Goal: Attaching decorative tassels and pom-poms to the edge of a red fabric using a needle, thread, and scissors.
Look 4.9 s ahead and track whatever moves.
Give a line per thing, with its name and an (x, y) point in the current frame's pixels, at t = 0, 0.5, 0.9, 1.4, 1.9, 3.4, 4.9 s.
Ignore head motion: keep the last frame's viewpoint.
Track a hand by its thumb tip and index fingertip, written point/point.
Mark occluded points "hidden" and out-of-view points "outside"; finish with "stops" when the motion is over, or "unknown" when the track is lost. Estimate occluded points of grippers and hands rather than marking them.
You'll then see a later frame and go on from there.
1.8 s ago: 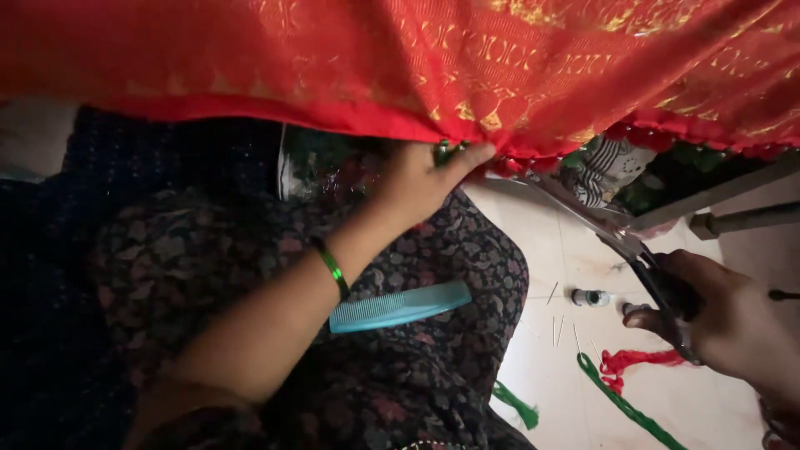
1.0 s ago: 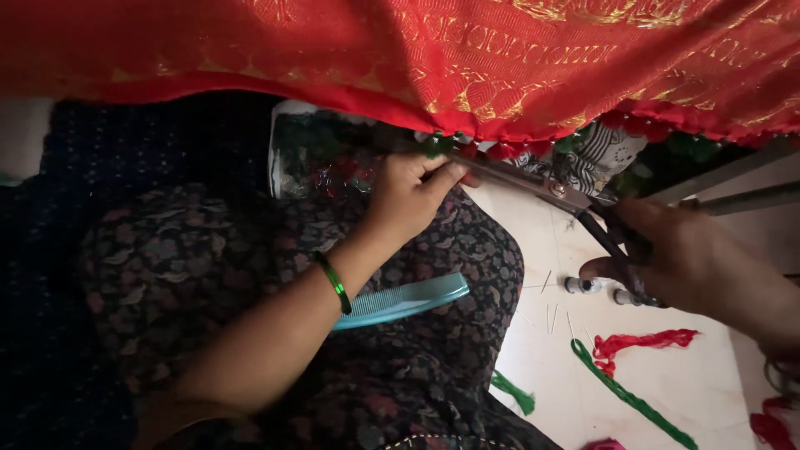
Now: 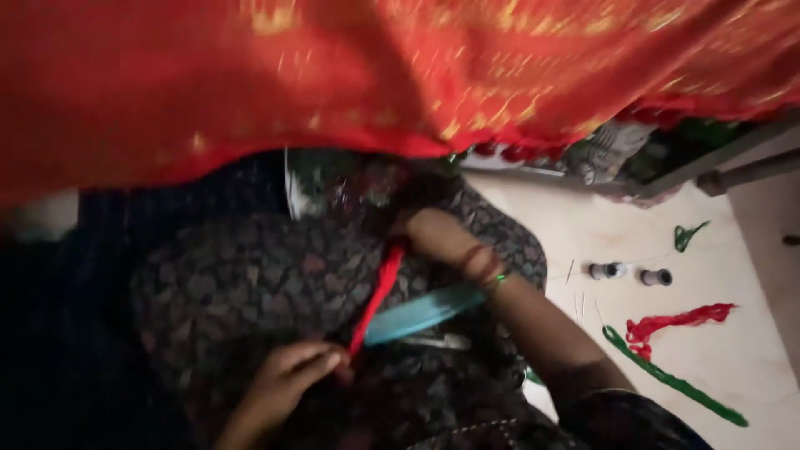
metal scissors with black handles: (452, 341) (452, 341) (452, 341) (452, 341) (452, 341) (452, 341) (442, 328)
red fabric with gold pattern: (412, 75) (412, 75) (412, 75) (412, 75) (424, 56) (384, 74) (401, 75)
red thread bundle: (379, 292) (378, 205) (425, 244) (647, 266) (540, 246) hidden hidden
left hand: (332, 356)/(344, 357) (339, 239)/(330, 222) (400, 250)/(425, 210) (428, 192)/(437, 146) (447, 148)/(475, 148) (389, 205)/(393, 191) (418, 166)/(421, 170)
right hand: (411, 238)/(396, 231) (469, 203)/(457, 180) (510, 259)/(511, 242) outside/(772, 245) (656, 220)/(659, 216) (435, 208)/(427, 205) (478, 365)/(463, 333)

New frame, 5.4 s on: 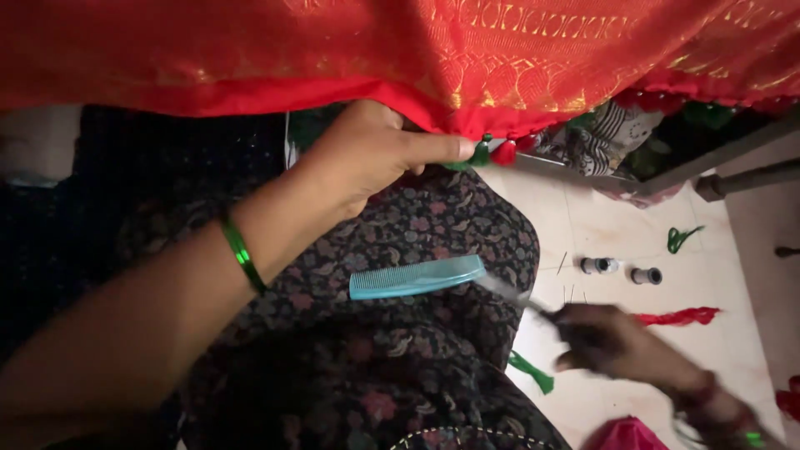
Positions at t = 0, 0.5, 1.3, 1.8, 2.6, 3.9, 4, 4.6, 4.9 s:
metal scissors with black handles: (540, 310) (583, 220) (450, 306) (454, 310) (472, 327) stops
red fabric with gold pattern: (425, 56) (411, 59) (414, 44) (437, 20) (443, 27) (393, 15) (400, 12) (445, 20) (419, 28)
red thread bundle: hidden hidden hidden (466, 104) (438, 175) (568, 77) (572, 74) (423, 225) (423, 158)
left hand: (467, 150)/(459, 141) (460, 160)/(459, 158) (389, 111)/(394, 149) (431, 144)/(444, 134) (429, 135)/(450, 140) (417, 106)/(429, 94) (427, 127)/(432, 122) (434, 152)/(454, 159) (415, 150)/(424, 149)
right hand: (566, 358)/(558, 334) (644, 302)/(637, 259) (500, 343)/(486, 320) (462, 149)/(471, 121) (493, 105)/(504, 107) unknown

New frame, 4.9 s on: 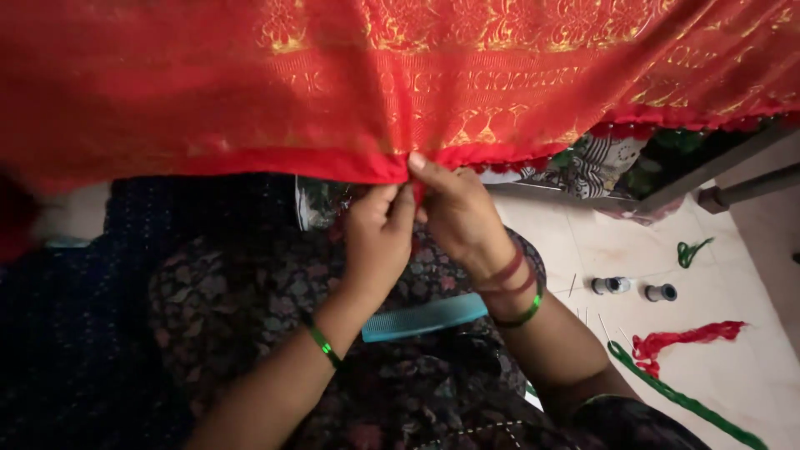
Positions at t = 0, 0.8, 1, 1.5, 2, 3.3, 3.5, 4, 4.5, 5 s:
light blue comb: (425, 319) (425, 318) (427, 313) (534, 207) (523, 216) (424, 342) stops
red fabric with gold pattern: (406, 81) (418, 79) (425, 82) (420, 89) (386, 103) (426, 79) (420, 84) (424, 85) (415, 91) (423, 85)
red thread bundle: (418, 194) (416, 212) (411, 223) (399, 220) (390, 220) (419, 221) (414, 234) (426, 216) (427, 208) hidden
left hand: (410, 187)/(419, 185) (423, 166)/(427, 146) (433, 168)/(436, 153) (426, 175)/(432, 183) (417, 177)/(419, 190) (418, 210)/(436, 222) (416, 226)/(423, 221) (425, 200)/(430, 199) (425, 203)/(433, 213) (435, 188)/(435, 175)
right hand: (428, 161)/(409, 174) (426, 331)/(418, 319) (421, 332)/(407, 314) (473, 225)/(449, 210) (461, 232)/(440, 216) (468, 213)/(446, 204) (435, 181)/(425, 198) (435, 212)/(436, 212) (437, 210)/(415, 230) (742, 77)/(728, 77)

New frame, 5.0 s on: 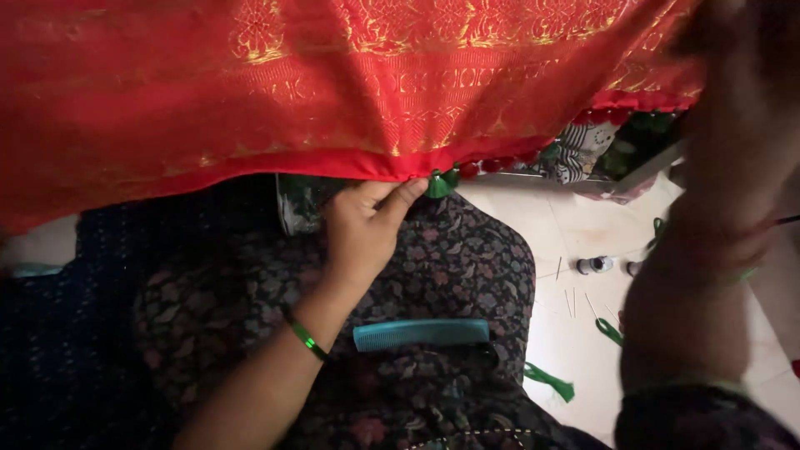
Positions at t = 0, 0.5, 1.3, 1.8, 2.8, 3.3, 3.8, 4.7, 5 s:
red fabric with gold pattern: (400, 81) (400, 86) (404, 82) (368, 96) (385, 97) (399, 77) (363, 88) (350, 84) (379, 80)
thin gold thread: hidden hidden (783, 221) (399, 240) (437, 227) hidden hidden hidden hidden
left hand: (420, 184)/(418, 171) (418, 186)/(422, 178) (395, 180)/(406, 183) (406, 197)/(421, 203) (411, 217)/(418, 226) (403, 210)/(408, 211) (398, 192)/(393, 191) (400, 204)/(401, 194) (400, 200)/(403, 198)
right hand: (704, 56)/(692, 56) (639, 91)/(626, 76) (788, 232)/(765, 240) (425, 260)/(412, 209) (463, 239)/(457, 223) (402, 206)/(377, 196) (391, 160)/(397, 149) (367, 180)/(348, 157) (414, 206)/(414, 183)

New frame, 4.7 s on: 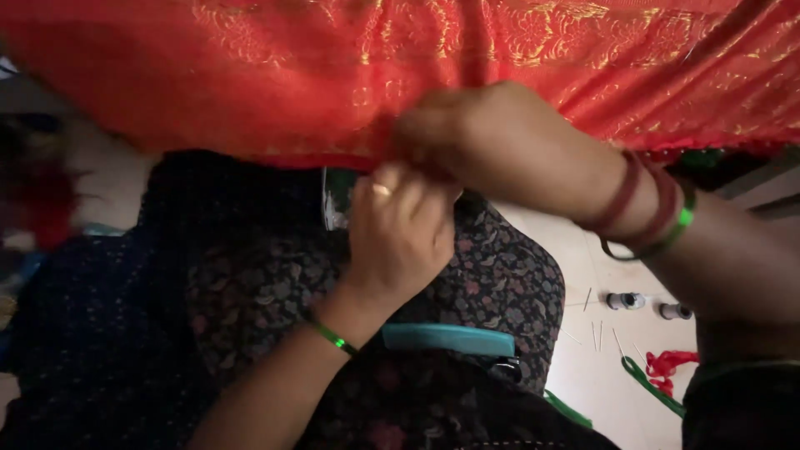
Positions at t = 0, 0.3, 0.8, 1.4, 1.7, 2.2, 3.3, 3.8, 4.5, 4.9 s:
red fabric with gold pattern: (419, 69) (443, 68) (450, 70) (442, 69) (458, 66) (445, 69) (464, 78) (449, 82) (441, 82) (440, 82)
red thread bundle: hidden hidden hidden hidden (464, 207) (456, 198) hidden hidden (448, 212) (448, 212)
thin gold thread: hidden hidden hidden (482, 182) (467, 183) (453, 183) hidden (464, 209) (460, 201) (465, 198)
left hand: (451, 194)/(454, 183) (448, 191)/(451, 189) (455, 194)/(445, 190) (462, 190)/(461, 189) (463, 195)/(446, 192) (444, 193)/(437, 185) (453, 212)/(449, 208) (458, 214)/(457, 210) (447, 250)/(436, 235) (440, 202)/(449, 186)
right hand: (424, 165)/(410, 140) (465, 197)/(468, 174) (497, 192)/(472, 180) (487, 186)/(493, 178) (479, 184)/(470, 183) (472, 186)/(464, 186) (483, 210)/(478, 189) (488, 217)/(480, 197) (470, 215)/(475, 207) (489, 209)/(486, 194)

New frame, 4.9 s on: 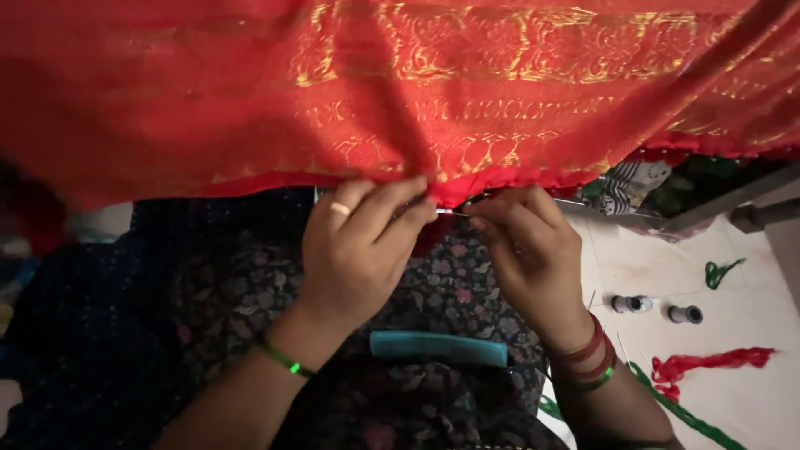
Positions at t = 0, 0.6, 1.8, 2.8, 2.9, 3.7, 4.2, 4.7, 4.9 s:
red fabric with gold pattern: (425, 94) (423, 92) (421, 91) (441, 94) (439, 93) (436, 95) (425, 95) (456, 86) (456, 85)
red thread bundle: (431, 234) (433, 224) hidden hidden hidden (443, 231) (443, 231) (466, 233) (460, 224)
thin gold thread: (450, 212) (443, 200) (440, 220) (455, 230) (475, 234) (447, 222) (434, 225) (430, 191) (428, 177)
left hand: (423, 216)/(432, 201) (423, 197)/(417, 204) (432, 224)/(425, 220) (450, 239)/(445, 233) (449, 240)/(444, 234) (422, 204)/(414, 212) (428, 236)/(424, 235) (420, 183)/(416, 186) (422, 186)/(419, 190)
right hand: (476, 223)/(472, 208) (480, 218)/(461, 198) (458, 229)/(460, 209) (473, 246)/(482, 229) (506, 235)/(511, 230) (475, 221)/(491, 223) (447, 269)/(444, 256) (518, 408)/(501, 374) (533, 421)/(528, 386)

